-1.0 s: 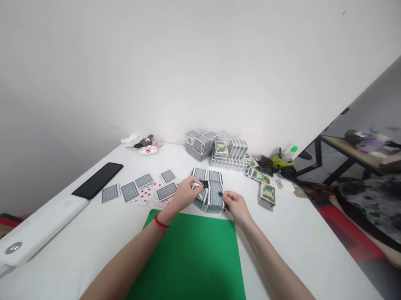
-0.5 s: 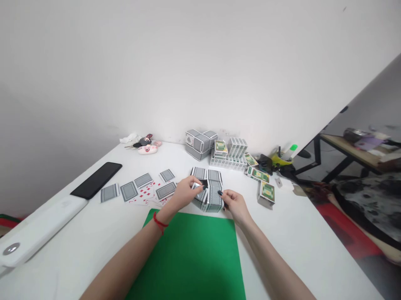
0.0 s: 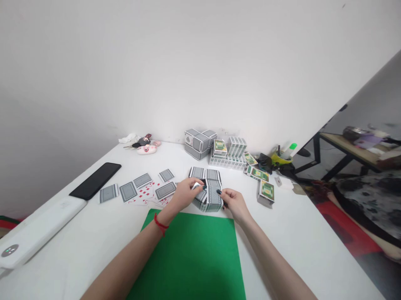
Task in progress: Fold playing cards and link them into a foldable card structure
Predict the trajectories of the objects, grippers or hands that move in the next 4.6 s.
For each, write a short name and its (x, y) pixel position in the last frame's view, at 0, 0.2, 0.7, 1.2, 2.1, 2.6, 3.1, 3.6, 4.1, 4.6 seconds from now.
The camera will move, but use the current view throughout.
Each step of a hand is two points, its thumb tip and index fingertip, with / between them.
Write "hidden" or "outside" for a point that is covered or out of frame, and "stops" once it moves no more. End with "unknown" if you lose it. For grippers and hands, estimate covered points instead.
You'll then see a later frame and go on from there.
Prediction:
linked playing-card structure: (206, 188) (205, 188) (204, 186) (201, 184) stops
left hand: (201, 187)/(204, 186) (198, 187)/(204, 181) (197, 188)/(198, 186) (198, 189)/(202, 187) (200, 190)/(204, 189) (200, 192)/(205, 187) (207, 203)/(207, 186) (207, 201)/(206, 186) stops
right hand: (218, 191)/(222, 200) (217, 189)/(221, 199) (217, 186)/(220, 194) (215, 180)/(217, 186) (215, 181)/(217, 187) (215, 181)/(218, 187) stops

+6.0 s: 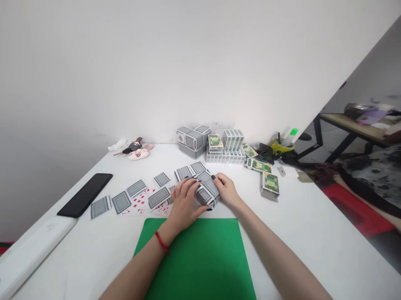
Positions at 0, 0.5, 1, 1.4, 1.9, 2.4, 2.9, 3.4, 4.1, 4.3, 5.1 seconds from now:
left hand: (208, 205)/(201, 185) (210, 206)/(203, 185) (203, 199)/(201, 191) (204, 198)/(198, 190) (201, 198)/(197, 191) (197, 163)/(203, 163) (198, 168)/(205, 168) (197, 167)/(204, 168) (197, 167)/(204, 168) (197, 168)/(204, 168) (191, 173)/(196, 168)
right hand: (214, 178)/(217, 186) (213, 179)/(213, 185) (212, 180)/(206, 179) (211, 181)/(207, 180) (212, 181)/(209, 180) (208, 177)/(207, 180) (210, 176)/(209, 181) (211, 175)/(210, 181) (210, 176)/(209, 181) (210, 176)/(208, 181) (210, 181)/(207, 174)

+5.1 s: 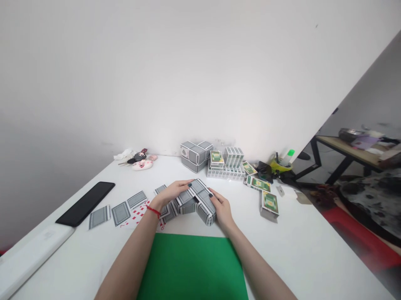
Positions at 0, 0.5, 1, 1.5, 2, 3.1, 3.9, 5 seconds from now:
left hand: (192, 188)/(197, 182) (195, 188)/(200, 184) (193, 184)/(195, 180) (193, 186)/(198, 185) (194, 186)/(196, 192) (195, 188)/(195, 195) (196, 192)/(198, 196) (194, 186)/(200, 183)
right hand: (210, 196)/(208, 189) (210, 196)/(208, 189) (208, 196)/(209, 194) (205, 194)/(207, 197) (206, 195)/(209, 201) (212, 192)/(212, 192) (212, 206)/(215, 194) (216, 200)/(218, 188)

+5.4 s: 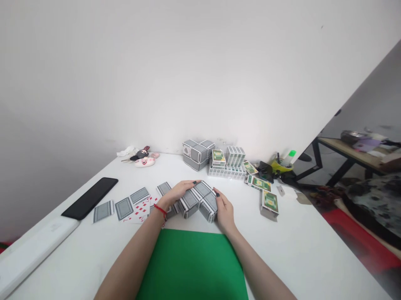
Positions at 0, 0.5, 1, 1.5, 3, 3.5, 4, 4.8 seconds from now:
folded gray-backed playing card: hidden (159, 210) (181, 191) (193, 192) (190, 197) stops
left hand: (196, 185)/(202, 182) (159, 216)/(163, 204) (179, 188)/(182, 187) (189, 195)/(187, 198) (186, 196)/(186, 203) (192, 204)/(191, 199) stops
right hand: (218, 196)/(213, 190) (221, 199)/(218, 192) (215, 190)/(216, 176) (198, 196)/(200, 198) (198, 200)/(193, 204) (200, 202)/(198, 206) (201, 197)/(201, 200) (198, 204)/(199, 211)

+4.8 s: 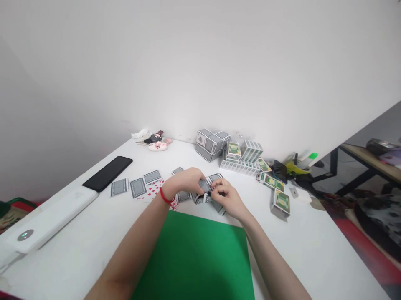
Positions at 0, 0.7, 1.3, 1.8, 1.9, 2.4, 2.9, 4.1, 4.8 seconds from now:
right hand: (211, 193)/(212, 199) (212, 191)/(213, 197) (211, 190)/(210, 193) (210, 190)/(208, 194) (211, 190)/(209, 194) (213, 193)/(213, 198) (214, 193)/(213, 196) (211, 193)/(208, 192) (206, 202)/(208, 196)

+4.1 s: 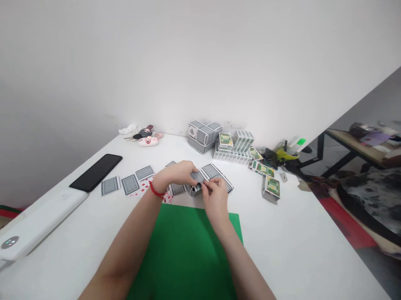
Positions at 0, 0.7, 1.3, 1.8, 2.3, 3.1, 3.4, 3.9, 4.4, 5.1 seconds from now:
right hand: (205, 184)/(201, 183) (200, 194)/(201, 187) (199, 194)/(201, 188) (197, 192)/(198, 187) (198, 193)/(199, 184) (198, 189)/(207, 181) (198, 189)/(209, 178) (196, 193)/(208, 178) (211, 192)/(207, 191) (205, 186)/(202, 188)

